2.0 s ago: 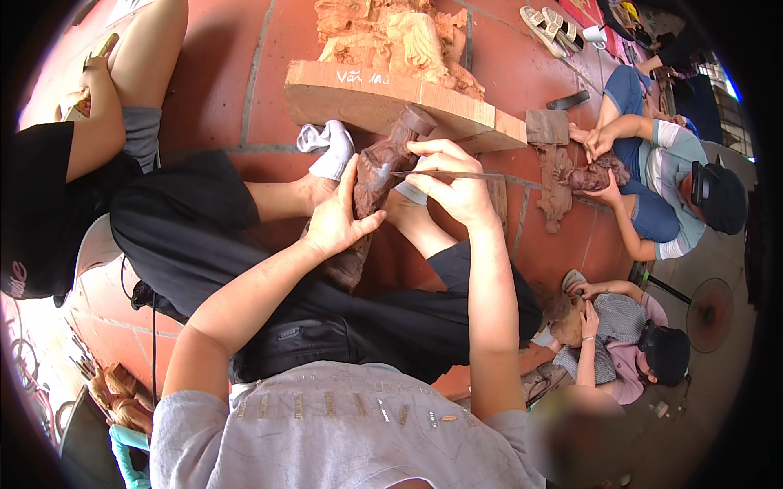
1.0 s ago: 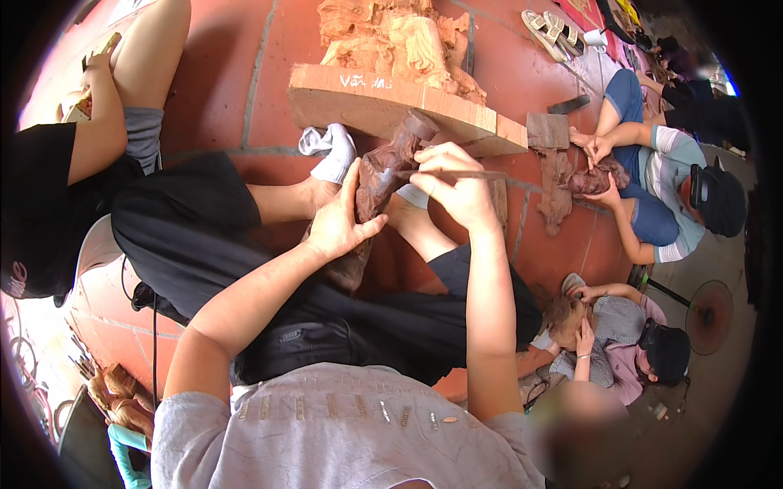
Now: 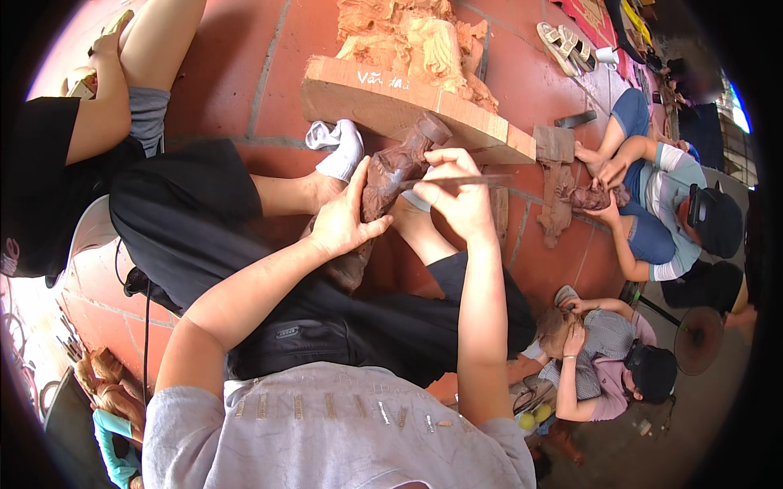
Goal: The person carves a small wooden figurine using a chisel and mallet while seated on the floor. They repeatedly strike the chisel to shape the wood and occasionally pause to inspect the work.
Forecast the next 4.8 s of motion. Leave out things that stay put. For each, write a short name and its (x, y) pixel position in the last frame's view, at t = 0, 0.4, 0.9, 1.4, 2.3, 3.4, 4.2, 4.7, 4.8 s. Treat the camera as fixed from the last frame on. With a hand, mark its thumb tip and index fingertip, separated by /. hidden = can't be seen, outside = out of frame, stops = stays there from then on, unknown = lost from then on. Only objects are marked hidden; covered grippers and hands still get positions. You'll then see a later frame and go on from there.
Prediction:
flat metal chisel blade: (456, 181) (448, 188) (461, 178) (451, 177) (446, 184) (459, 173) (450, 176) (471, 158) (448, 168)
right hand: (419, 186)/(424, 179) (412, 194)/(419, 185) (418, 187)/(425, 180) (413, 187)/(418, 179) (411, 190)/(416, 182) (417, 183)/(423, 178) (413, 178)/(419, 167) (418, 166)/(424, 161) (412, 169)/(420, 161)

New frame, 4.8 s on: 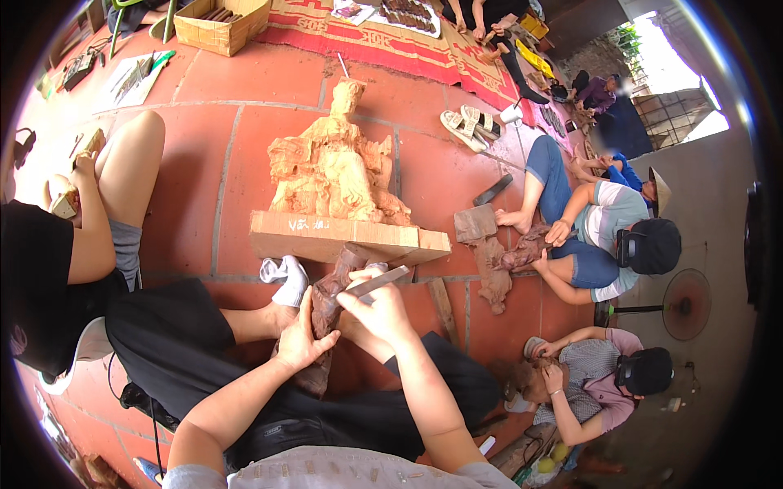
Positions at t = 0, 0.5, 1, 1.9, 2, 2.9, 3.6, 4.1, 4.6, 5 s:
small dark wooden figurine: (334, 290) (329, 290) (323, 296) (322, 288) (322, 291) (303, 303) (298, 297) (304, 289) (309, 299) (317, 291)
flat metal chisel blade: (373, 284) (373, 270) (357, 275) (365, 265) (368, 266) (335, 269) (333, 269) (352, 252) (331, 274) (348, 269)
left hand: (336, 336)/(304, 286) (332, 336)/(300, 287) (327, 333)/(297, 285) (325, 333)/(297, 286) (326, 333)/(298, 286) (316, 323)/(289, 279) (312, 319)/(287, 276) (312, 321)/(285, 277) (323, 329)/(295, 282) (323, 331)/(295, 282)
right hand: (345, 292)/(350, 283) (340, 289)/(349, 283) (334, 288)/(339, 285) (338, 283)/(341, 278) (342, 280)/(343, 275) (320, 288)/(328, 281) (319, 288)/(332, 286) (328, 275)/(335, 273) (320, 292)/(328, 282) (331, 290)/(334, 282)

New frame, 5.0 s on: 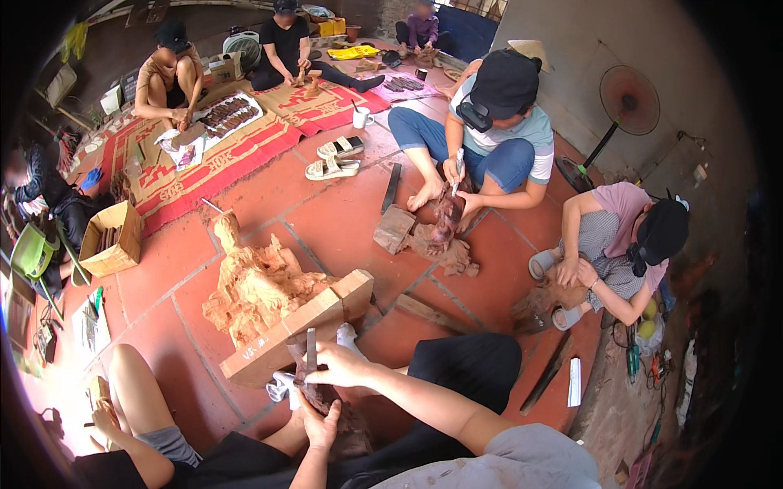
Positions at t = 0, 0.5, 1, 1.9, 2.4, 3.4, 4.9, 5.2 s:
small dark wooden figurine: (313, 381) (315, 380) (315, 382) (313, 378) (321, 373) stops
flat metal chisel blade: (311, 353) (316, 349) (308, 364) (317, 347) (323, 354) (337, 341) (326, 324) (320, 337)
right hand: (311, 376)/(310, 369) (310, 376)/(306, 365) (308, 383)/(307, 373) (311, 376)/(309, 369) (319, 378)/(315, 367) (329, 364)/(328, 355) (319, 356)/(320, 348) (313, 365)/(314, 357)

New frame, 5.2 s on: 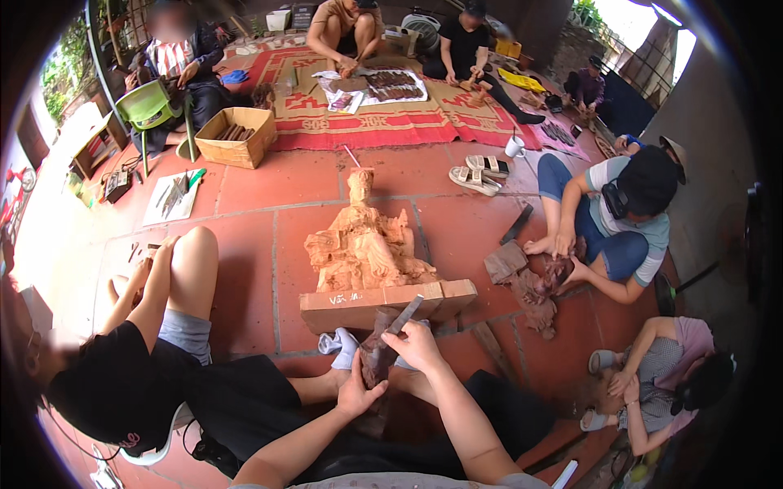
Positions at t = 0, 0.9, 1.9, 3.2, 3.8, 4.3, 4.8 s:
flat metal chisel blade: (403, 319) (394, 331) (402, 330) (413, 317) (400, 339) (421, 353) (405, 353)
right hand: (381, 339)/(385, 333) (379, 347)/(385, 339) (380, 347)/(386, 340) (391, 332)/(396, 332) (383, 354)/(386, 344) (397, 356)/(401, 351) (383, 367)/(387, 362)

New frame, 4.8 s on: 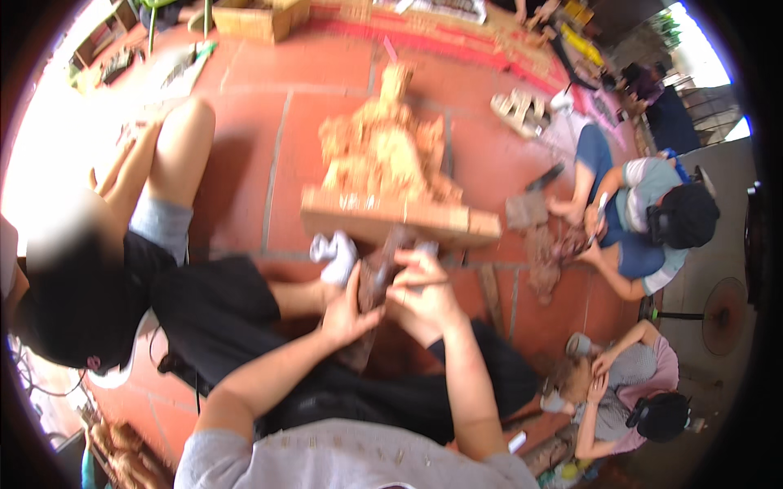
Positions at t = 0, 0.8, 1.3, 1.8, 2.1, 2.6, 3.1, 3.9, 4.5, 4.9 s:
flat metal chisel blade: (420, 284) (427, 267) (426, 278) (426, 265) (427, 269) (435, 261) (425, 271) (421, 260) (412, 266) (410, 266)
right hand: (390, 294)/(396, 289) (397, 281)/(401, 275) (395, 286)/(401, 281) (395, 276)/(401, 273) (397, 280)/(401, 276) (399, 274)/(404, 269) (396, 281)/(400, 276) (394, 274)/(400, 267) (389, 279)/(399, 271) (389, 278)/(399, 270)

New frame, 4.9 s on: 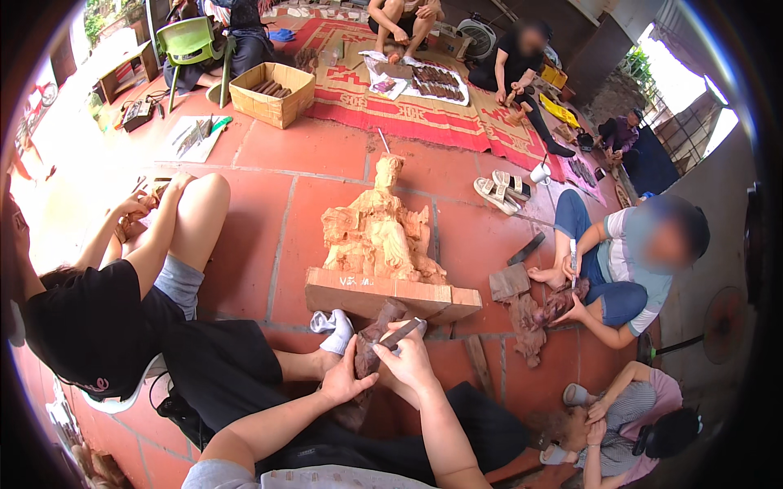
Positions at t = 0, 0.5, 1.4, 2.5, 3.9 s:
flat metal chisel blade: (396, 335) (402, 324) (417, 323) (433, 352) (413, 343)
right hand: (378, 346)/(387, 340) (381, 335)/(387, 333) (388, 335)/(392, 332) (408, 347)/(413, 347) (390, 350)/(396, 345)

